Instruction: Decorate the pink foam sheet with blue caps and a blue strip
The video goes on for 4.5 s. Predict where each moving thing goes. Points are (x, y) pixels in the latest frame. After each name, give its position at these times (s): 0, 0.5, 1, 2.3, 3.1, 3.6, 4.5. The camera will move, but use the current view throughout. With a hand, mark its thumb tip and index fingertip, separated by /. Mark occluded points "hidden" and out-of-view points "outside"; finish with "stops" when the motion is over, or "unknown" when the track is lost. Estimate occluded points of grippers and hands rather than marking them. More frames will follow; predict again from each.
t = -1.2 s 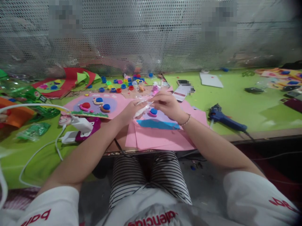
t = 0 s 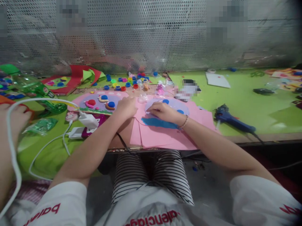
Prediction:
left hand: (136, 108)/(136, 102) (146, 101)/(147, 106) (146, 101)/(146, 106) (153, 106)/(153, 108) (124, 127)/(124, 133) (110, 193)/(116, 180) (149, 127)/(140, 117)
right hand: (151, 111)/(148, 114) (147, 112)/(152, 112) (149, 110)/(147, 108) (173, 86)/(150, 86) (166, 88)/(149, 87) (147, 116)/(138, 114) (147, 114)/(143, 118)

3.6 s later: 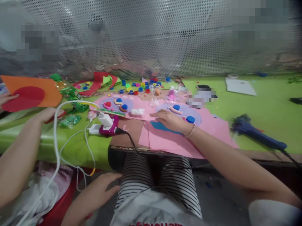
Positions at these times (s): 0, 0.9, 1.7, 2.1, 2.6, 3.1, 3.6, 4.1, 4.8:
left hand: (118, 186)/(124, 176) (158, 130)/(149, 119) (154, 130)/(148, 117) (153, 130)/(150, 118) (154, 130)/(152, 120) (154, 130)/(151, 119) (153, 130)/(154, 119) (162, 130)/(160, 122) (156, 127)/(151, 116)
right hand: (156, 119)/(148, 117) (157, 117)/(153, 121) (153, 120)/(149, 121) (154, 123)/(151, 124) (159, 120)/(153, 121) (159, 124)/(152, 123) (163, 119)/(158, 121) (161, 116)/(154, 116) (161, 116)/(154, 117)

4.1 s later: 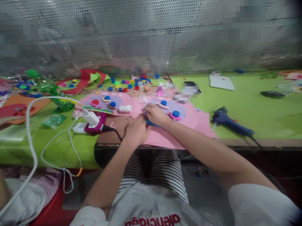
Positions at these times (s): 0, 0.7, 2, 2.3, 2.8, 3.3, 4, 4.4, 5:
left hand: (149, 126)/(148, 118) (143, 123)/(139, 113) (143, 126)/(137, 115) (144, 126)/(139, 114) (145, 126)/(143, 117) (142, 125)/(137, 114) unknown
right hand: (149, 112)/(142, 112) (149, 112)/(142, 113) (143, 123)/(139, 120) (148, 116)/(140, 115) (148, 115)/(141, 115) (148, 115)/(141, 117) (145, 120)/(136, 119) (146, 119)/(140, 120) (150, 113)/(143, 115)

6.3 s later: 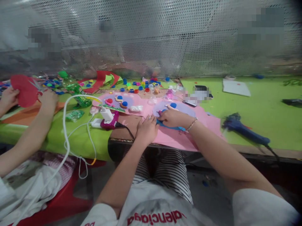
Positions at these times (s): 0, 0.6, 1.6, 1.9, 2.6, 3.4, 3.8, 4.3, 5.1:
small piece of white clay: (158, 118) (156, 118) hidden hidden hidden hidden hidden (150, 117) (151, 118)
left hand: (157, 124)/(157, 117) (155, 123)/(152, 114) (158, 126)/(156, 117) (158, 127)/(157, 118) (149, 126)/(149, 118) (151, 127)/(149, 118) (153, 129)/(152, 122) (152, 128)/(152, 122) (152, 128)/(149, 119)
right hand: (163, 121)/(160, 123) (163, 118)/(157, 120) (163, 116)/(160, 117) (161, 117)/(158, 119) (157, 119)/(149, 117) (155, 123)/(150, 120) (156, 123)/(149, 120) (156, 120)/(148, 115) (155, 121)/(153, 121)

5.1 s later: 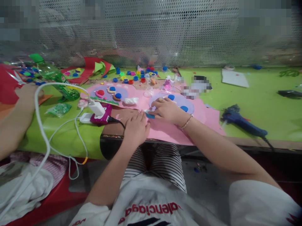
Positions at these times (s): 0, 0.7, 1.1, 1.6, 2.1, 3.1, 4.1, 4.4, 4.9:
right hand: (152, 115)/(149, 115) (151, 116)/(151, 114) (151, 114)/(146, 112) (155, 112)/(157, 114) (154, 113)/(149, 113) (156, 113)/(152, 114) (157, 110)/(157, 114) (150, 113)/(147, 113) (149, 114)/(146, 114)

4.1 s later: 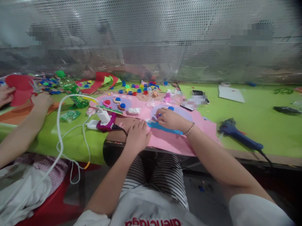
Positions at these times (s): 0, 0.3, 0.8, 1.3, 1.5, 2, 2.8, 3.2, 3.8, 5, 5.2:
left hand: (149, 132)/(146, 122) (149, 132)/(146, 123) (150, 132)/(148, 124) (149, 132)/(146, 125) (149, 132)/(146, 125) (149, 132)/(146, 126) (149, 130)/(147, 121) (150, 130)/(146, 122) (155, 130)/(155, 121) (155, 129)/(152, 120) (156, 130)/(152, 118)
right hand: (157, 120)/(157, 124) (151, 122)/(148, 122) (150, 123)/(147, 123) (149, 123)/(143, 121) (150, 122)/(144, 122) (149, 124)/(144, 122) (155, 121)/(153, 122) (158, 123)/(161, 127) (161, 112)/(158, 114) (159, 109)/(155, 110) (158, 111)/(154, 112)

